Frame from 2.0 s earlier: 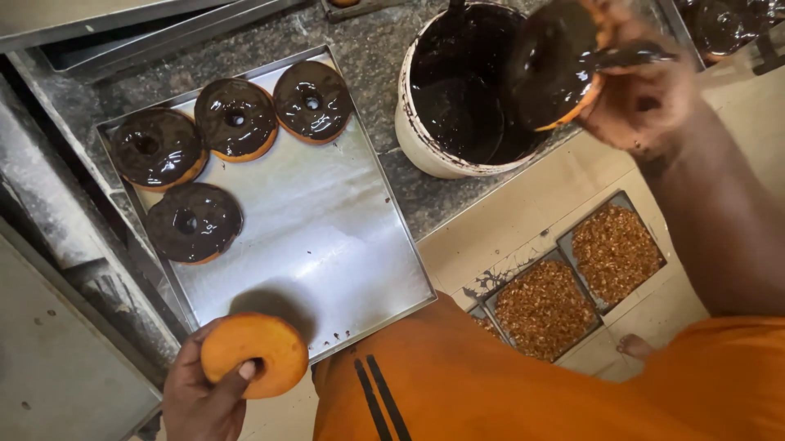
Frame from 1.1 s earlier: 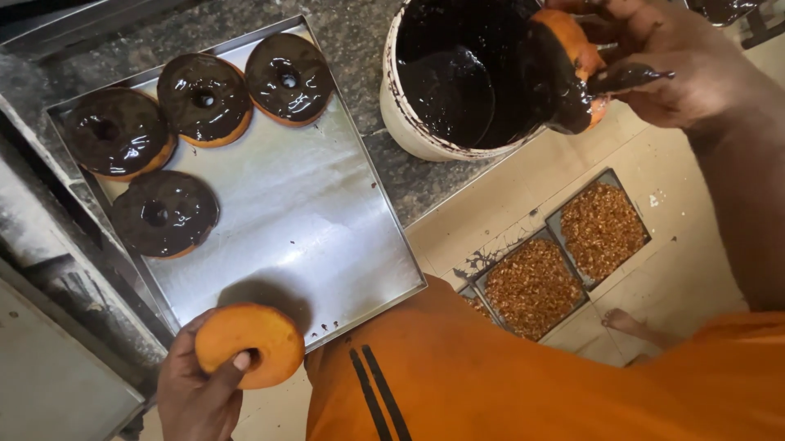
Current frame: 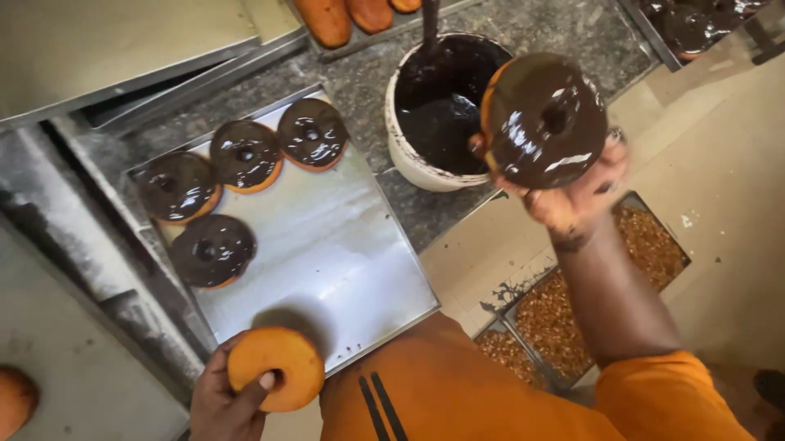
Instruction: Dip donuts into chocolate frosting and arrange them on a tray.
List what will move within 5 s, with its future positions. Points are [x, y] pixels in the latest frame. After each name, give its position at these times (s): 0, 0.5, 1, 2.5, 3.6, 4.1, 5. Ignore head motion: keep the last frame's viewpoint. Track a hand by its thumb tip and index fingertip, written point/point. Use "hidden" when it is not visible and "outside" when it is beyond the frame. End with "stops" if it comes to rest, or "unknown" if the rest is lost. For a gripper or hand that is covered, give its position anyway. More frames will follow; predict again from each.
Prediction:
chocolate-glazed donut: [545, 120] [344, 199] [328, 181] [627, 118] stops
right hand: [598, 164]/[514, 122] [395, 179]/[366, 165] [389, 173]/[378, 167] [584, 201]/[585, 185] [605, 187]/[602, 187] [626, 158]/[621, 155] outside

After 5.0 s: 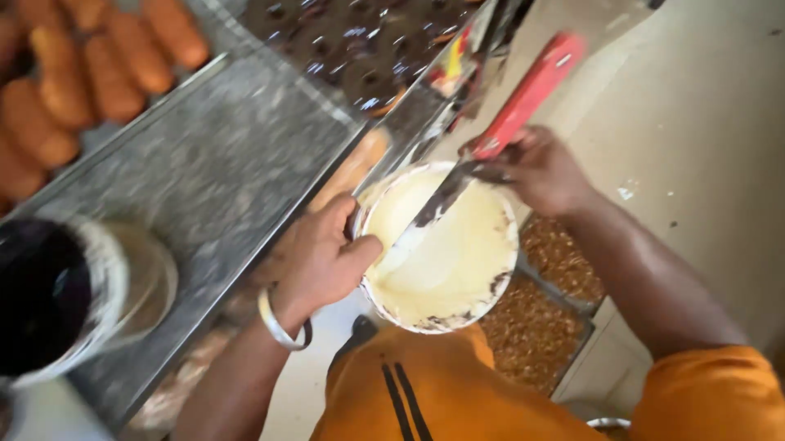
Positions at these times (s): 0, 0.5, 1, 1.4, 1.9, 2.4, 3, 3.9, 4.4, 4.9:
tub of white frosting: [438, 247] [292, 235] [192, 203] [172, 223] [184, 206] [183, 203] [180, 205] [129, 250] [66, 234] [30, 286]
red-handled spatula: [481, 149] [351, 61] [293, 37] [337, 79] [371, 83] [369, 72] [191, 70] [120, 207] [71, 211] [48, 249]
left hand: [371, 239]/[358, 231] [54, 358]/outside [32, 334]/outside [56, 349]/outside [77, 343]/outside [45, 361]/outside outside outside outside outside
right hand: [477, 168]/[469, 154] [417, 70]/[428, 21] [278, 75]/[272, 47] [290, 117]/[317, 89] [320, 115]/[364, 81] [340, 94]/[367, 76] [266, 46]/[265, 40] unknown

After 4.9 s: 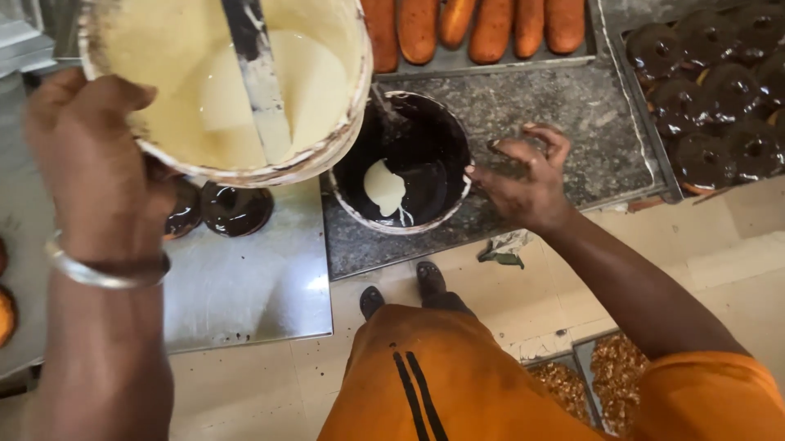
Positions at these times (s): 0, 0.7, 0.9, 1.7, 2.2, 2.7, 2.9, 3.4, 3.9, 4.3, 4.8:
tub of white frosting: [227, 76] [551, 119] [544, 122] [521, 112] stops
red-handled spatula: [253, 55] [559, 81] [556, 81] [509, 70] stops
tub of chocolate frosting: [401, 162] [401, 162] [401, 162] [364, 174] [353, 170] stops
chocolate-coated metal spoon: [385, 110] [385, 110] [385, 110] [348, 124] [314, 156] [337, 209] [315, 169] [318, 208] [315, 209] [311, 211] [322, 160]
left hand: [138, 90]/[144, 63] [481, 116]/[479, 113] [493, 122]/[485, 122] [318, 192]/[310, 182] [310, 192]/[308, 175] [307, 188]/[305, 171] [309, 189]/[307, 172] [306, 184]/[306, 171] stops
right hand: [472, 193]/[469, 176] [763, 237]/outside [685, 260]/[706, 239] [372, 147]/[362, 111] [394, 202]/[376, 194] [408, 222]/[390, 218] [403, 207]/[379, 203] [404, 221]/[389, 220] [418, 206]/[397, 204] [390, 213]/[378, 212] [404, 184]/[385, 186]

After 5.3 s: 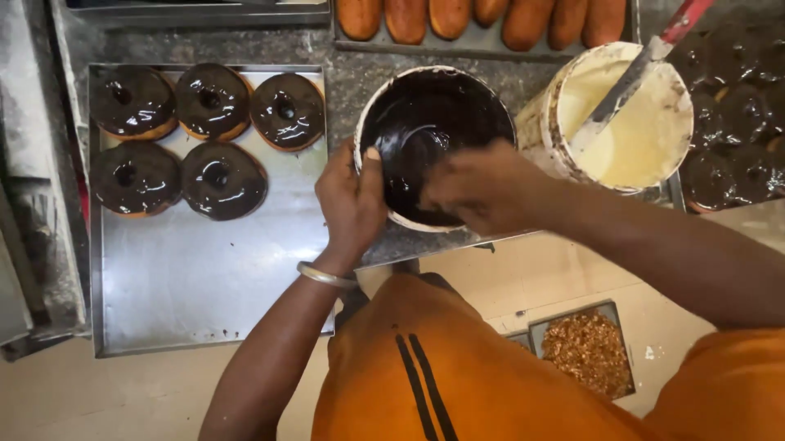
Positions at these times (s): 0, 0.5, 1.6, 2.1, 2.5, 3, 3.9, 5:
tub of chocolate frosting: [435, 147] [437, 150] [429, 143] [425, 141] [417, 136] [426, 150] [413, 197] [413, 197]
chocolate-coated metal spoon: [476, 159] [491, 177] [463, 122] [464, 120] [465, 119] [473, 111] hidden hidden
left hand: [371, 149]/[372, 136] [373, 147]/[371, 133] [366, 144]/[366, 129] [363, 144]/[362, 130] [358, 146]/[354, 130] [362, 155]/[360, 140] [210, 361]/[186, 323] outside
right hand: [462, 192]/[443, 188] [494, 184]/[484, 184] [468, 154]/[447, 154] [444, 168]/[419, 172] [480, 135]/[462, 133] [484, 119]/[466, 112] [583, 17]/[571, 21] outside

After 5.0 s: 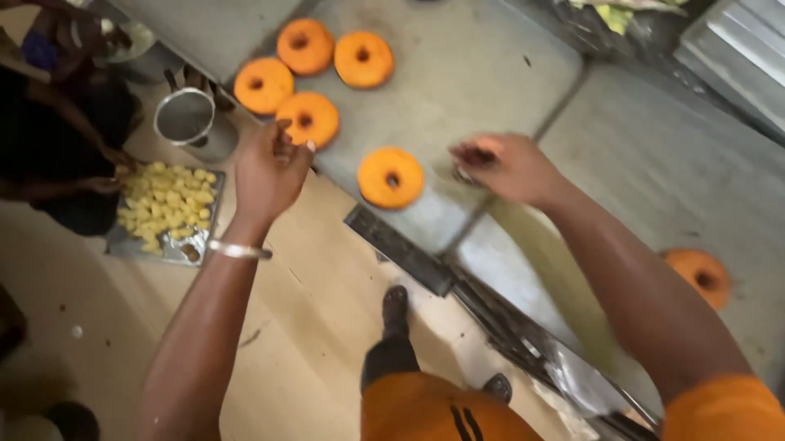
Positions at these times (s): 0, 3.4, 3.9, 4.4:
ring donut: [390, 178] outside outside outside
right hand: [463, 167]/[456, 149] outside outside outside

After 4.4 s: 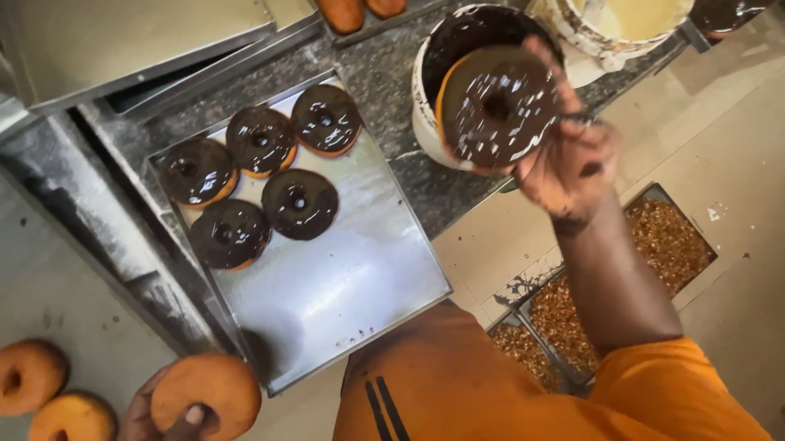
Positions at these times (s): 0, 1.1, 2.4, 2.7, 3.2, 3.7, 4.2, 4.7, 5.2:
ring donut: [498, 107] [352, 183] [342, 187] stops
orange-brown ring donut: hidden [235, 418] [269, 390] [296, 369] [437, 227] [462, 131] [443, 137] [463, 94] [489, 106]
right hand: [563, 132]/[530, 53] [408, 207]/[421, 156] [407, 208]/[418, 142] [405, 214]/[415, 142] [452, 231]/[441, 191] [476, 134]/[468, 85] [435, 134]/[442, 116] [479, 138]/[460, 61] [506, 125]/[485, 55]

